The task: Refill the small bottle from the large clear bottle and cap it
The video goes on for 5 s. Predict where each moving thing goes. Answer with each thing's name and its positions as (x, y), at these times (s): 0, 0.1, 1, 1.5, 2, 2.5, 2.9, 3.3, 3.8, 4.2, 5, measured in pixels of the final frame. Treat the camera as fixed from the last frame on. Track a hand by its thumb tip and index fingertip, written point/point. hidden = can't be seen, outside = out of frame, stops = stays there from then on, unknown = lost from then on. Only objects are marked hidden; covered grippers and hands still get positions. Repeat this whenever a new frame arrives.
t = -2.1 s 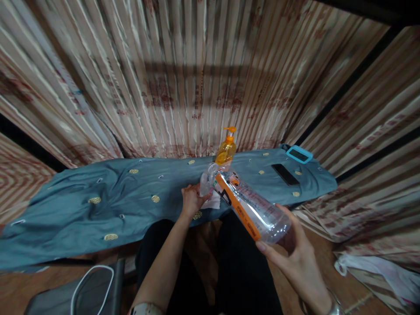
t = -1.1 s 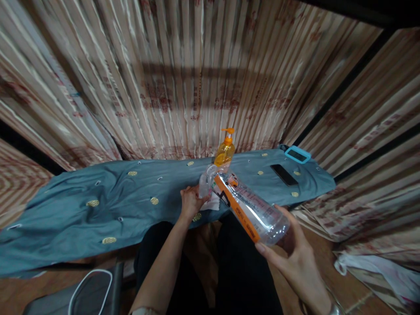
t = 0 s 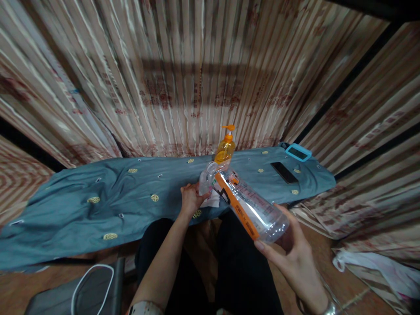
right hand: (256, 237)/(273, 207) (257, 237)/(274, 206) (257, 238)/(275, 205) (257, 238)/(275, 206) (256, 237)/(274, 206) (256, 237)/(274, 205) (256, 239)/(273, 207) (255, 238)/(274, 207) (257, 239)/(275, 207) (256, 239)/(282, 204) (256, 240)/(276, 208)

